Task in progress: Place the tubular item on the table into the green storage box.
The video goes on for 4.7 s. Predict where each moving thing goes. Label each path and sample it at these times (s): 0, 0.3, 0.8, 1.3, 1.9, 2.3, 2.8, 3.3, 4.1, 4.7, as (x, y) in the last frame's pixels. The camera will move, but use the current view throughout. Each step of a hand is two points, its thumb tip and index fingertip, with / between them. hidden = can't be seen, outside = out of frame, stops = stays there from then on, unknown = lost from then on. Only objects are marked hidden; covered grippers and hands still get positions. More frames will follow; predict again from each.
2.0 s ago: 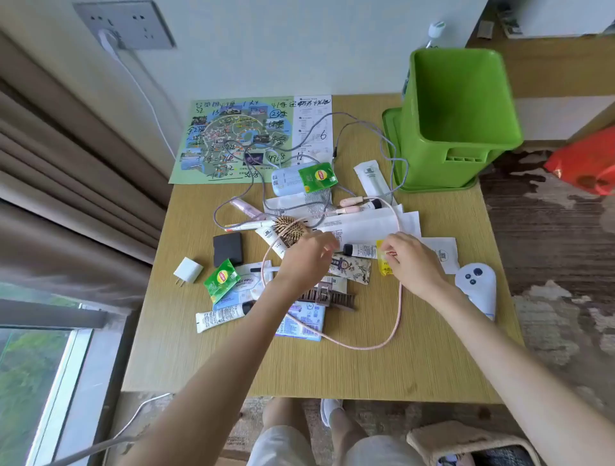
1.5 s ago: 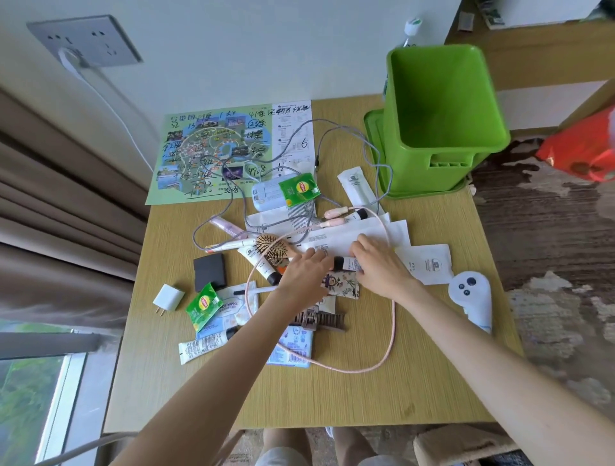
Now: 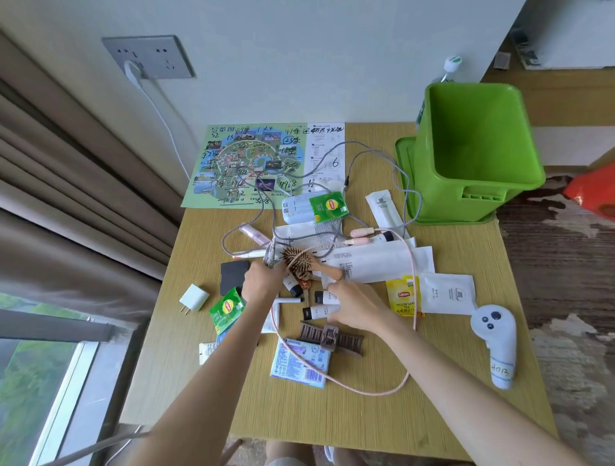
pair of white tubes with black caps: (323, 305) (345, 290) (363, 259) (366, 222) (475, 129) (449, 171) (471, 176) stops
patterned hand cream tube: (271, 255) (265, 255) (268, 252) (268, 207) (383, 92) (390, 109) (464, 114) (456, 167) (441, 177) (441, 177)
white tube with black cap: (290, 282) (290, 282) (288, 284) (282, 221) (417, 73) (421, 91) (482, 116) (468, 179) (464, 168) (464, 168)
square white sachet: (448, 293) (448, 293) (448, 293) (448, 293) (448, 293) (448, 293) (448, 293) (448, 293) (448, 293) (434, 297)
left hand: (283, 261)/(274, 276) (276, 275)/(276, 277) (283, 271)/(277, 278) (288, 224)/(282, 227) (407, 96)/(405, 98) (411, 113)/(409, 116) (475, 128)/(462, 124) (460, 177)/(443, 159) (375, 226)/(379, 223) (387, 275)/(373, 255)
right hand: (328, 316)/(330, 294) (354, 304)/(357, 289) (370, 273)/(375, 264) (353, 236)/(365, 231) (463, 127)/(476, 124) (455, 175)/(462, 150) (519, 150)/(539, 120) (518, 160)/(537, 127) (479, 197)/(475, 173) (427, 296)/(434, 273)

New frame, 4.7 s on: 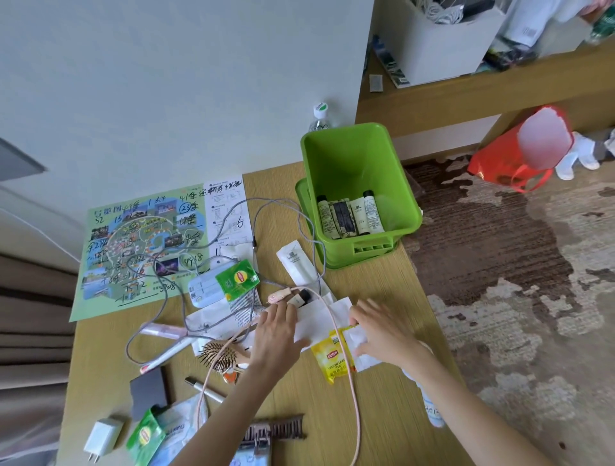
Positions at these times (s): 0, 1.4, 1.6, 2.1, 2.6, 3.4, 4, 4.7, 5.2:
long white toiletry packet: (306, 322) (190, 318) (192, 324) (221, 309) (232, 305) (222, 299) (201, 274) (217, 363) (188, 334)
long white toiletry packet: (329, 319) (269, 341) (273, 340) (276, 351) (277, 353) (294, 328) (297, 332) (311, 338) (302, 301)
white comb packet: (234, 317) (234, 317) (234, 317) (234, 317) (241, 321) (234, 318) (216, 286) (257, 368) (225, 321)
square white sachet: (362, 348) (305, 350) (304, 375) (297, 376) (295, 375) (317, 338) (323, 344) (320, 350) (293, 317)
left hand: (311, 341)/(294, 323) (193, 310)/(184, 304) (194, 318)/(184, 305) (218, 325)/(204, 300) (229, 313)/(215, 309) (226, 309)/(219, 306) (201, 285)/(185, 287) (237, 371)/(233, 358) (204, 331)/(201, 327)
right hand: (353, 352)/(356, 325) (281, 330)/(285, 308) (294, 371)/(285, 314) (299, 367)/(291, 331) (308, 381)/(296, 336) (318, 331)/(312, 313) (319, 339)/(322, 324) (313, 345)/(297, 325) (303, 321)/(300, 306)

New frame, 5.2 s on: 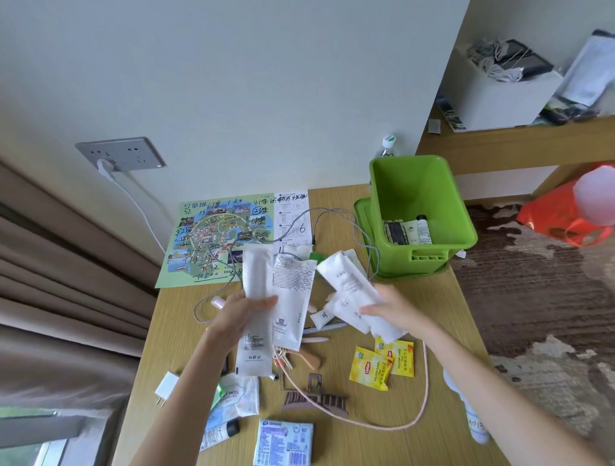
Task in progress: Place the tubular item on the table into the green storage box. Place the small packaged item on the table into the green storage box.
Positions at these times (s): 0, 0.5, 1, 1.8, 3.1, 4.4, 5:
long white toiletry packet: (257, 309) (296, 244) (399, 178) (388, 217) (393, 212) stops
long white toiletry packet: (359, 295) (371, 223) (450, 156) (415, 193) (417, 187) stops
white comb packet: (291, 301) (328, 230) (416, 152) hidden hidden hidden hidden
square white sachet: (348, 310) (340, 220) hidden hidden hidden hidden hidden
long white toiletry packet: (355, 261) (355, 261) (355, 261) (355, 261) (376, 287) (394, 199) (413, 217)
green Lipton tea bag: (317, 258) (317, 258) (317, 258) (317, 258) (317, 258) (317, 258) (345, 262)
left hand: (277, 303)/(270, 303) (317, 234)/(310, 236) (395, 149)/(391, 164) (382, 189)/(372, 176) (351, 264)/(332, 251) (328, 220)/(322, 215) (329, 279)/(340, 257)
right hand: (359, 312)/(357, 300) (354, 227)/(351, 225) (419, 166)/(423, 167) (393, 212)/(411, 207) (458, 231)/(453, 212) (383, 208)/(401, 208) (414, 224)/(419, 209)

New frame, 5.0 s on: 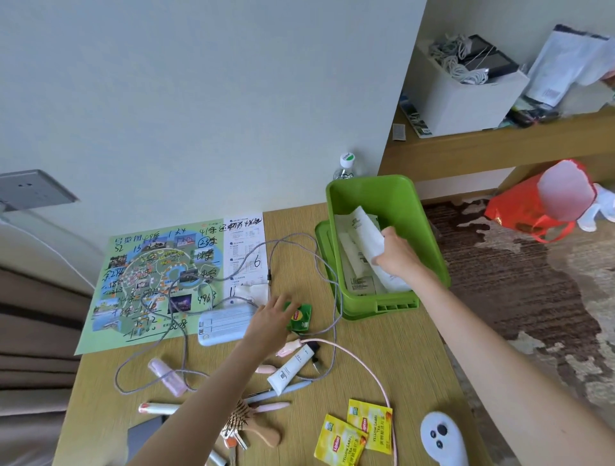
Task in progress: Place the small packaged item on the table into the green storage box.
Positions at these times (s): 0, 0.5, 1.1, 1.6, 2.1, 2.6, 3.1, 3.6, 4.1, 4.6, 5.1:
green Lipton tea bag: (300, 318) (283, 288) (215, 317) (218, 319) (260, 341) (298, 360) (301, 367) (314, 392) (333, 437) (321, 402) (310, 260)
square white sachet: (252, 295) (252, 295) (252, 295) (253, 300) (287, 319) (368, 430) (358, 422) (381, 398) (397, 430) (377, 391) (396, 248)
white tube with black cap: (292, 368) (292, 368) (292, 368) (292, 368) (292, 368) (304, 353) (305, 352) (326, 368) (341, 409) (317, 373) (286, 242)
yellow Lipton tea bag: (340, 442) (340, 442) (340, 442) (340, 442) (340, 442) (340, 442) (340, 442) (340, 442) (346, 443) (337, 408) (350, 314)
yellow Lipton tea bag: (372, 425) (372, 425) (372, 425) (372, 425) (372, 425) (368, 416) (365, 407) (362, 399) (374, 425) (351, 380) (367, 240)
left hand: (288, 325)/(300, 297) (275, 288)/(272, 295) (211, 316)/(208, 326) (211, 316)/(208, 328) (259, 341)/(257, 344) (297, 369)/(286, 357) (298, 375)/(284, 355) (318, 406)/(314, 383) (322, 446)/(329, 406) (329, 413)/(317, 397) (317, 258)/(316, 255)
right hand: (380, 259)/(385, 240) (338, 244)/(332, 236) (269, 290)/(260, 275) (254, 292)/(262, 288) (292, 294)/(295, 290) (353, 399)/(353, 386) (348, 440)/(365, 400) (375, 401)/(390, 394) (389, 430)/(413, 430) (374, 388)/(400, 393) (397, 242)/(409, 244)

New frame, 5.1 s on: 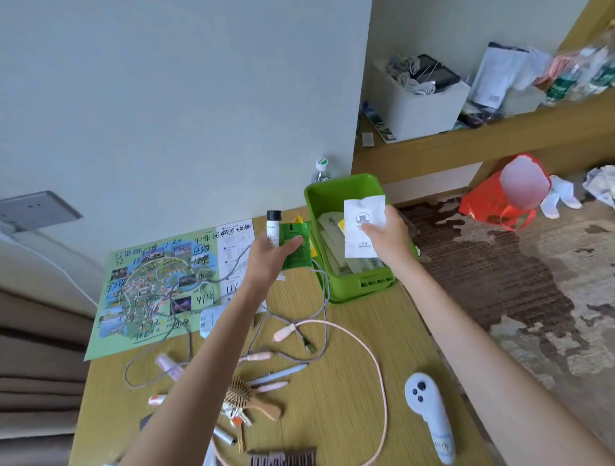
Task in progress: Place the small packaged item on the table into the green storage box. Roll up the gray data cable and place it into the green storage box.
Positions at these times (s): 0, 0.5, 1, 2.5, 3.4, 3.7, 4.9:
green Lipton tea bag: (295, 245) (332, 225) (372, 259) (372, 259) (372, 259) (372, 259) hidden
square white sachet: (364, 227) (353, 245) hidden hidden hidden hidden hidden
white tube with black cap: (273, 231) (312, 206) (327, 207) (344, 257) stops
yellow Lipton tea bag: (334, 289) (337, 201) (364, 230) hidden hidden hidden hidden
yellow Lipton tea bag: (342, 226) (348, 229) (374, 237) stops
gray data cable: (246, 288) (246, 288) (246, 288) (246, 288) (255, 297) (264, 314) (222, 223)
pink cable: (385, 423) (385, 423) (385, 423) (373, 393) (339, 435) (319, 414) (319, 414)
left hand: (300, 240)/(299, 238) (336, 211)/(335, 212) (328, 204)/(330, 213) (289, 335)/(286, 326) (285, 367)/(283, 357) (267, 348)/(257, 335) (155, 255)/(169, 261)
right hand: (365, 223)/(375, 223) (343, 209)/(340, 210) (378, 219)/(376, 209) (337, 316)/(321, 299) (311, 342)/(302, 314) (321, 345)/(283, 320) (238, 218)/(236, 218)

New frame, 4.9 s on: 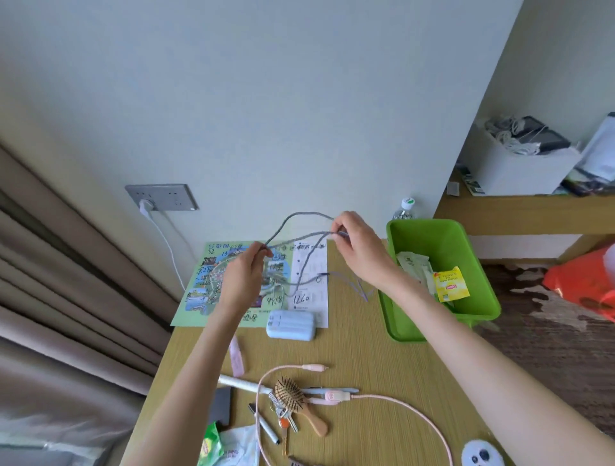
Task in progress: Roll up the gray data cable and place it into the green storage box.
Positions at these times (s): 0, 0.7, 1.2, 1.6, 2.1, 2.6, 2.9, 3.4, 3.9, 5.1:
gray data cable: (303, 237) (289, 152) (287, 107) (285, 107) (308, 124) (316, 139) (325, 153) (323, 196) (283, 164) (310, 162)
left hand: (261, 250)/(269, 258) (213, 118)/(234, 129) (194, 22)/(214, 36) outside outside outside/(214, 23) outside outside (283, 14)/(318, 27) (242, 121)/(272, 129)
right hand: (336, 234)/(336, 234) (329, 77)/(324, 70) outside outside outside outside/(349, 32) (341, 21)/(337, 89) (332, 93)/(332, 144) (299, 142)/(272, 162) (280, 105)/(284, 119)

